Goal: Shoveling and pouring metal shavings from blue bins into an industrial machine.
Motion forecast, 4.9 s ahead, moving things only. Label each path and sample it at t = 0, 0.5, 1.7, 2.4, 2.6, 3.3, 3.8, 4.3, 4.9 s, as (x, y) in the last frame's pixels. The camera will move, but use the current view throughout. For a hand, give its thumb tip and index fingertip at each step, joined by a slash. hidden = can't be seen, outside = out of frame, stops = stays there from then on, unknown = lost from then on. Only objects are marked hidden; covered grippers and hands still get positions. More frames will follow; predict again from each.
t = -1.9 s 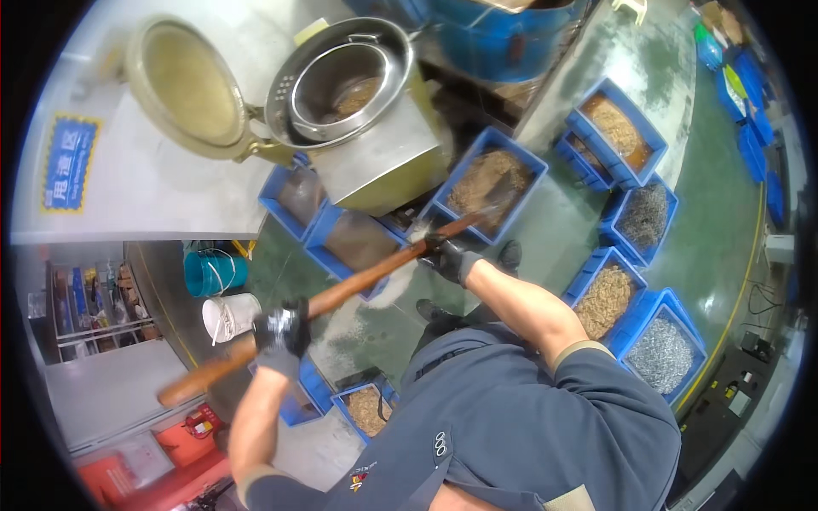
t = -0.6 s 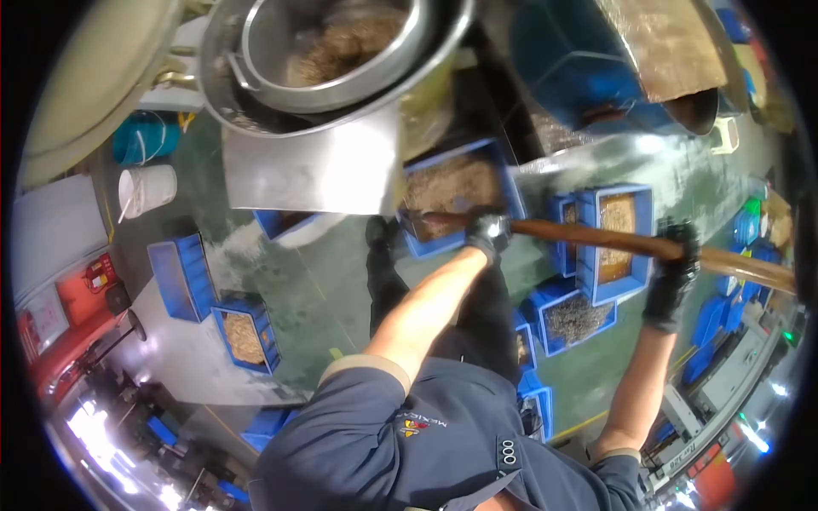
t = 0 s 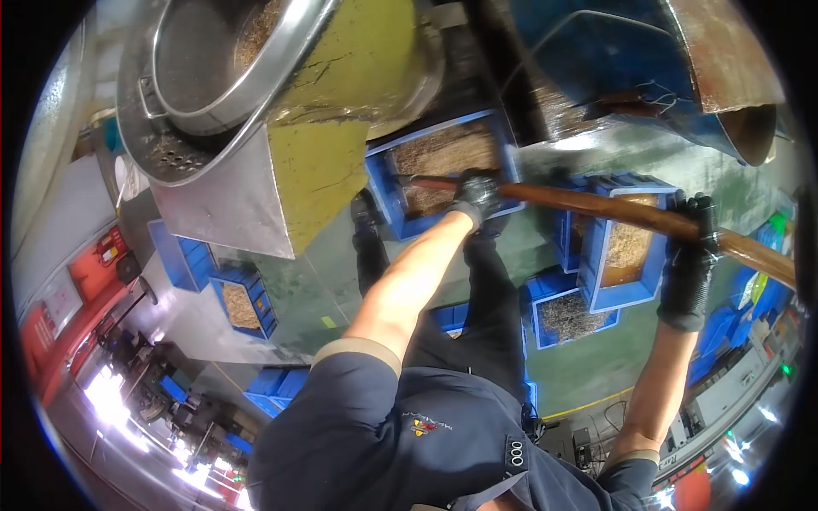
long wooden-handled shovel: (569, 201) (593, 209) (190, 434) (218, 305) (240, 304) (328, 235) (341, 240) (329, 245) (310, 273)
left hand: (495, 195)/(498, 182) (536, 194)/(533, 184) (134, 505)/(110, 472) (157, 326)/(161, 316) (176, 325)/(181, 319) (230, 328)/(224, 326) (228, 312)/(231, 311) (234, 323)/(230, 318) (214, 338)/(210, 332)
right hand: (707, 219)/(696, 198) (748, 262)/(738, 233) (184, 367)/(165, 358) (195, 300)/(191, 295) (228, 298)/(219, 289) (368, 207)/(364, 208) (371, 200)/(369, 200) (358, 216)/(359, 215) (337, 240)/(340, 238)

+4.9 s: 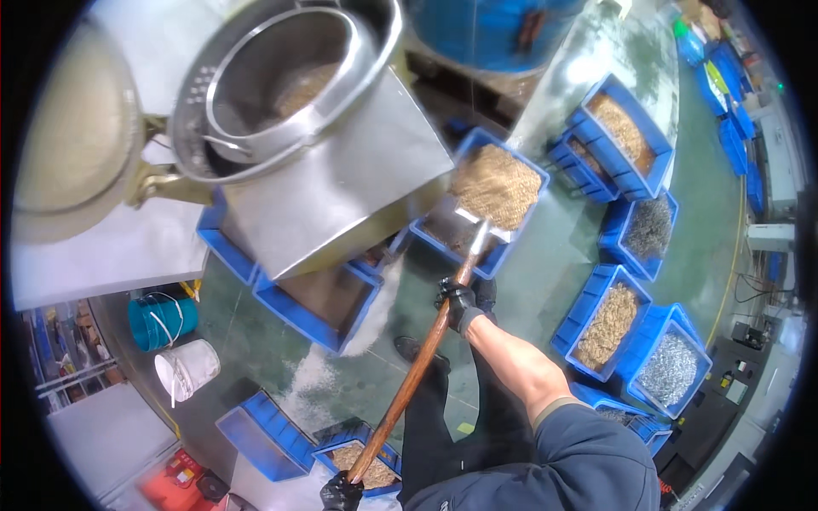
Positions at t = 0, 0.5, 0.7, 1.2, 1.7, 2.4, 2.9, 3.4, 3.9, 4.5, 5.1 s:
long wooden-handled shovel: (435, 335) (375, 408) (353, 427) (295, 434) (172, 369) (204, 358) (229, 376) (340, 398) (380, 375) (411, 362) (444, 337)
left hand: (356, 480)/(347, 477) outside outside outside outside outside outside (303, 503)/(297, 495) (317, 494)/(308, 488) (349, 489)/(341, 490) (417, 445)/(411, 446)
right hand: (441, 286)/(442, 283) (425, 297)/(420, 301) (427, 284)/(421, 298) (327, 251)/(334, 277) (178, 197)/(182, 208) (200, 226)/(207, 237) (198, 235)/(202, 247) (342, 328)/(341, 323) (388, 326)/(387, 329) (408, 319)/(406, 325) (456, 281)/(453, 284)

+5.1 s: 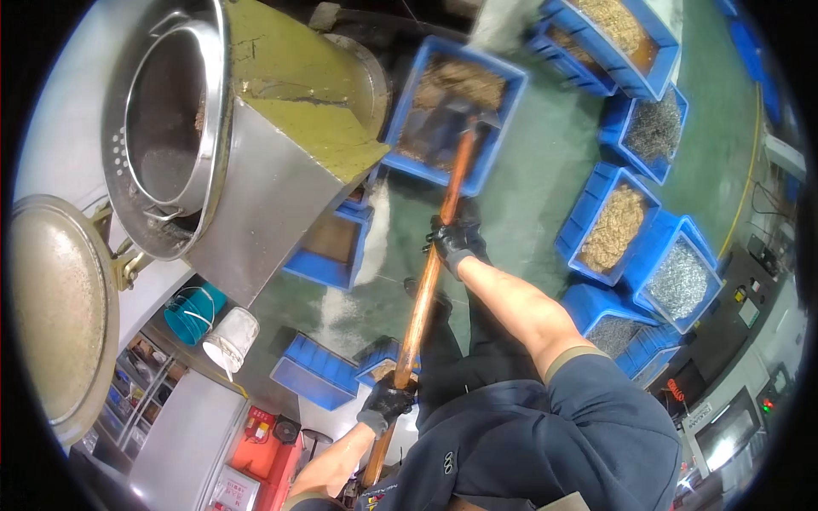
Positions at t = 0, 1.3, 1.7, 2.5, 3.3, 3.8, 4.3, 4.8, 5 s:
long wooden-handled shovel: (427, 284) (402, 296) (368, 297) (418, 263) (428, 246) (420, 259) (378, 381) (343, 447) (323, 461)
left hand: (415, 389)/(411, 390) (370, 421)/(362, 418) (290, 451)/(274, 438) (374, 411)/(369, 403) (397, 362)/(392, 357) (387, 377)/(381, 370) (335, 478)/(334, 474) (315, 504)/(308, 498) outside/(309, 508)
right hand: (433, 219)/(432, 221) (406, 245)/(404, 249) (389, 227)/(387, 230) (434, 196)/(424, 209) (427, 206)/(427, 207) (420, 210)/(419, 215) (394, 296)/(393, 296) (356, 358)/(352, 369) (321, 364)/(325, 375)

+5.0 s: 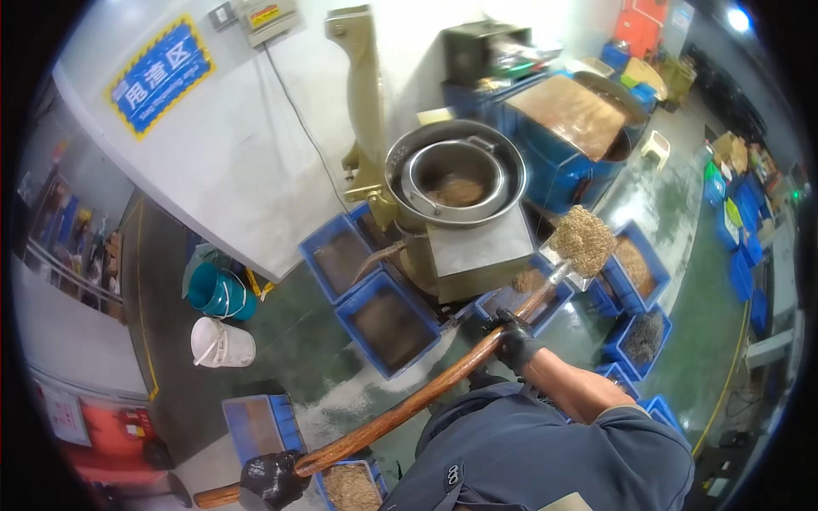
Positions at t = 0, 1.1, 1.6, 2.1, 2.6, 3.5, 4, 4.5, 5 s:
long wooden-handled shovel: (454, 373) (419, 318) (416, 342) (439, 355) (462, 368) (456, 341) (453, 358) (459, 371) (459, 381)
left hand: (311, 474)/(310, 469) (375, 499)/(353, 487) (382, 506)/(372, 500) (386, 491)/(377, 484) (370, 425)/(370, 420) (418, 377)/(409, 372) (405, 403)/(402, 396) (385, 443)/(379, 439) (350, 467)/(348, 460)
right hand: (497, 309)/(494, 316) (414, 246)/(415, 255) (409, 272)/(409, 279) (453, 299)/(442, 301) (489, 326)/(484, 330) (474, 323)/(461, 326) (479, 322)/(479, 324) (474, 343)/(472, 343) (471, 352)/(470, 356)

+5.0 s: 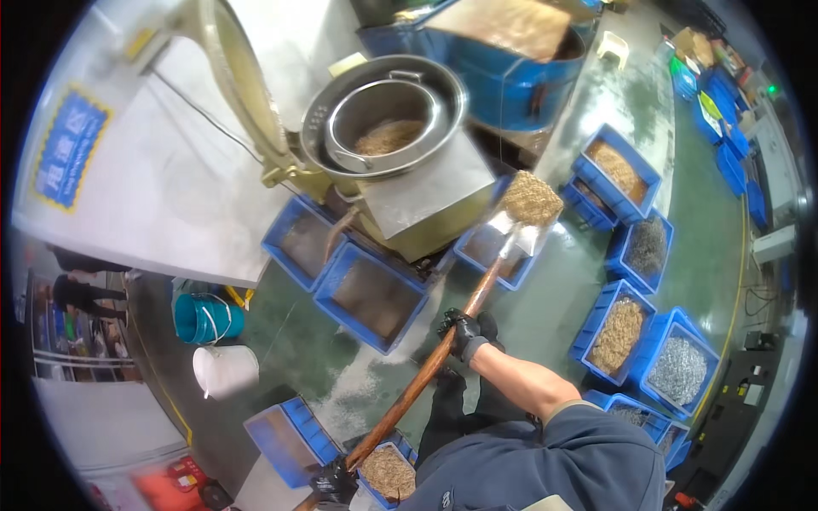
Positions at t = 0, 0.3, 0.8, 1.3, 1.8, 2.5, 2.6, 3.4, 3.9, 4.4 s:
long wooden-handled shovel: (442, 350) (428, 411) (379, 409) (359, 367) (341, 357) (406, 337) (420, 337) (475, 296) (405, 321) (238, 329)
left hand: (352, 469)/(349, 463) (334, 501)/(330, 495) (343, 505)/(335, 498) (387, 480)/(398, 479) (394, 493)/(403, 490) (368, 471)/(364, 457) (365, 467)/(360, 453) (414, 407)/(413, 406) (372, 385)/(363, 379) (248, 344)/(251, 339)
right hand: (450, 311)/(450, 316) (459, 301)/(460, 308) (401, 266)/(403, 277) (363, 254)/(371, 261) (352, 274)/(356, 278) (397, 301)/(394, 304) (423, 295)/(419, 300) (461, 303)/(460, 304) (474, 308)/(468, 311) (511, 408)/(514, 406)

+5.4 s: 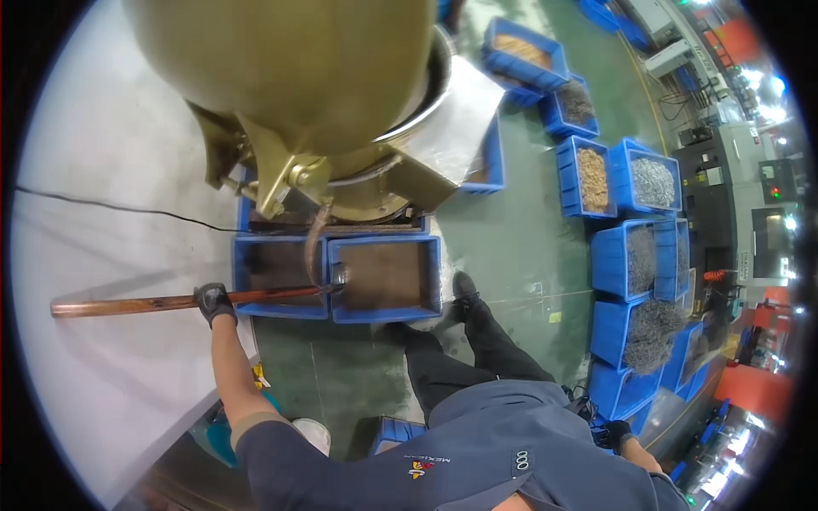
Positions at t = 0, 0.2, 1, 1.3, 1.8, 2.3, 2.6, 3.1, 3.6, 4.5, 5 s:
long wooden-handled shovel: (236, 298) (229, 306) (268, 287) (268, 287) (268, 287) hidden hidden hidden hidden hidden hidden
small wooden-handled scraper: hidden hidden (447, 12) (447, 12) (447, 12) (446, 13) outside (521, 80) (525, 160) (471, 183) (476, 180)
left hand: (215, 294)/(217, 298) (250, 291)/(245, 282) (453, 257)/(448, 247) (475, 204)/(465, 195) (486, 200)/(480, 201) (568, 191)/(546, 195) (566, 183)/(544, 186) (513, 188)/(510, 190) (481, 205)/(478, 211) (495, 175)/(482, 190) (499, 180)/(484, 196)
right hand: (605, 420)/(599, 426) (604, 415)/(601, 417) (567, 196)/(564, 197) (501, 129)/(497, 132) (474, 43)/(472, 45) (440, 14)/(439, 20) (456, 6)/(457, 11) (554, 88)/(542, 93) (539, 163)/(537, 170) (474, 186)/(473, 191) (483, 182)/(482, 186)

